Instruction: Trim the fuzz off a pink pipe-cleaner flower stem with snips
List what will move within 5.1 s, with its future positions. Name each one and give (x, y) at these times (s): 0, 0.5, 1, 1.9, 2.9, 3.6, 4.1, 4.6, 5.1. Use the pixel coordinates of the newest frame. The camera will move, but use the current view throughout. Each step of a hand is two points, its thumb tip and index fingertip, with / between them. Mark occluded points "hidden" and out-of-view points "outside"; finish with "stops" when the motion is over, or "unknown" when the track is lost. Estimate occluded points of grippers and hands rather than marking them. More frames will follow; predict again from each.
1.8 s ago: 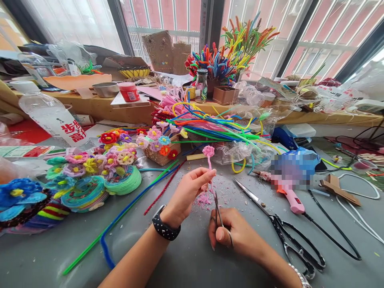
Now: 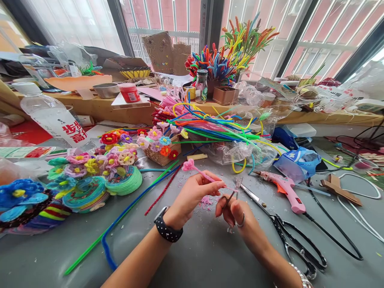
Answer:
pink pipe-cleaner flower: (200, 172) (203, 170) (207, 173) (213, 182) (208, 177) (215, 184) stops
small metal snips: (236, 193) (244, 194) (249, 196) (214, 216) (218, 210) (218, 212) (220, 212) (220, 210) (218, 212)
left hand: (225, 184)/(223, 186) (225, 186)/(217, 173) (209, 165)/(211, 170) (217, 174)/(219, 183) (208, 167)/(212, 172) (220, 175)/(222, 185) (215, 171)/(220, 179) (220, 175)/(222, 185) (218, 173)/(221, 181)
right hand: (235, 203)/(216, 218) (230, 193)/(222, 206) (228, 193)/(225, 206) (222, 248)/(208, 260) (221, 232)/(207, 252) (226, 241)/(208, 257) (223, 230)/(219, 259) (232, 236)/(206, 248) (221, 236)/(217, 256)

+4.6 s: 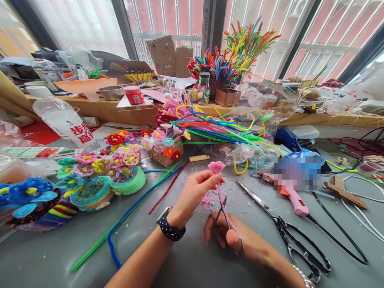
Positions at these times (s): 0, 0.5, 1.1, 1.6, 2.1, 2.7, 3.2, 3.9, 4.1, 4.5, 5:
pink pipe-cleaner flower: (218, 185) (217, 183) (217, 184) (216, 182) (216, 180) (214, 178) (212, 179) (217, 183) (215, 180) (215, 179) (220, 186)
left hand: (222, 175)/(225, 185) (221, 173)/(224, 181) (221, 174)/(224, 181) (217, 172)/(221, 176) (218, 172)/(222, 177) (215, 170)/(219, 176) (215, 170)/(216, 180) (221, 173)/(223, 183) (217, 171)/(220, 177) (217, 171)/(220, 176) (225, 178)/(228, 190)
right hand: (235, 235)/(209, 248) (224, 235)/(220, 256) (229, 232)/(218, 252) (222, 223)/(219, 248) (219, 224)/(220, 249) (228, 226)/(214, 248) (240, 238)/(216, 259) (222, 227)/(219, 257) (218, 220)/(225, 253) (220, 219)/(227, 253) (227, 227)/(213, 248)

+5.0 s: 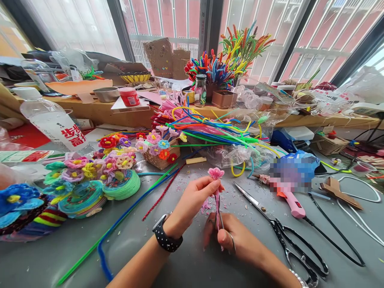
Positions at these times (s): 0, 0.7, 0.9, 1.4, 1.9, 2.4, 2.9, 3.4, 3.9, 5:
pink pipe-cleaner flower: (217, 190) (227, 181) (229, 181) (230, 183) (228, 184) (229, 183) (229, 184) (219, 179) (220, 177) (225, 177)
small metal snips: (219, 215) (226, 206) (227, 205) (228, 207) (228, 206) (228, 205) (228, 204) (233, 198) (248, 199) (225, 210)
left hand: (222, 181)/(224, 193) (223, 184)/(219, 192) (228, 193)/(224, 202) (228, 196)/(224, 205) (229, 198)/(226, 209) (229, 197)/(225, 208) (230, 201)/(225, 211) (224, 190)/(222, 198) (228, 195)/(223, 195) (229, 202)/(217, 189)
right hand: (223, 234)/(209, 255) (216, 214)/(215, 236) (217, 211)/(217, 234) (224, 215)/(215, 243) (227, 216)/(216, 244) (227, 213)/(218, 244) (229, 212)/(220, 241) (222, 205)/(217, 222) (221, 203)/(223, 212) (217, 221)/(217, 242)

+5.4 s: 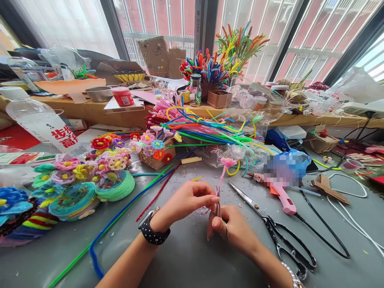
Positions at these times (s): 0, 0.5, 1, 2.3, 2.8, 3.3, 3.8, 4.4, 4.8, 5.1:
pink pipe-cleaner flower: (221, 178) (220, 177) (222, 181) (220, 184) (217, 183) (216, 188) stops
left hand: (220, 199)/(216, 204) (222, 200)/(216, 207) (223, 204)/(218, 211) (218, 211)/(212, 218) (218, 207)/(213, 211) (220, 207)/(213, 212) stops
right hand: (214, 219)/(209, 241) (211, 222)/(209, 242) (216, 220)/(211, 242) (215, 220)/(216, 243) (208, 212)/(218, 241) (211, 220)/(216, 243) (211, 218)/(217, 243) (210, 213)/(219, 237) (212, 214)/(218, 238) (213, 214)/(219, 239)

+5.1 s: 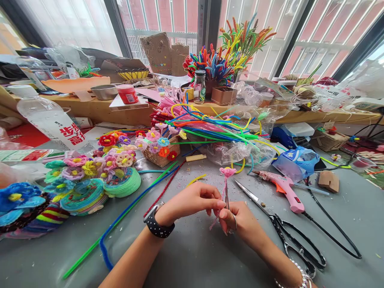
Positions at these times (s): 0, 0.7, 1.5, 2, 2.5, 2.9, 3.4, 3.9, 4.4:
right hand: (221, 211)/(226, 236) (223, 212)/(224, 238) (219, 217)/(219, 239) (220, 216)/(217, 234) (219, 218)/(219, 238) (220, 215)/(224, 239) (221, 215)/(222, 232) (217, 214)/(221, 233) (217, 211)/(226, 240)

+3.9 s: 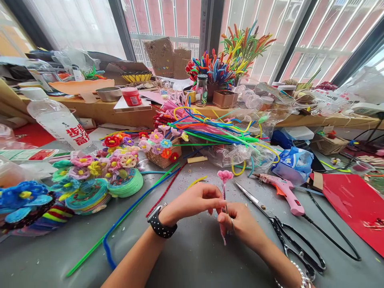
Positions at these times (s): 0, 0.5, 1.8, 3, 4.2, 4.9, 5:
left hand: (228, 204)/(222, 210) (227, 202)/(221, 207) (226, 200)/(219, 204) stops
right hand: (218, 215)/(222, 234) (219, 212)/(227, 242) (217, 217)/(216, 244) (217, 216)/(221, 245) (213, 214)/(222, 240) stops

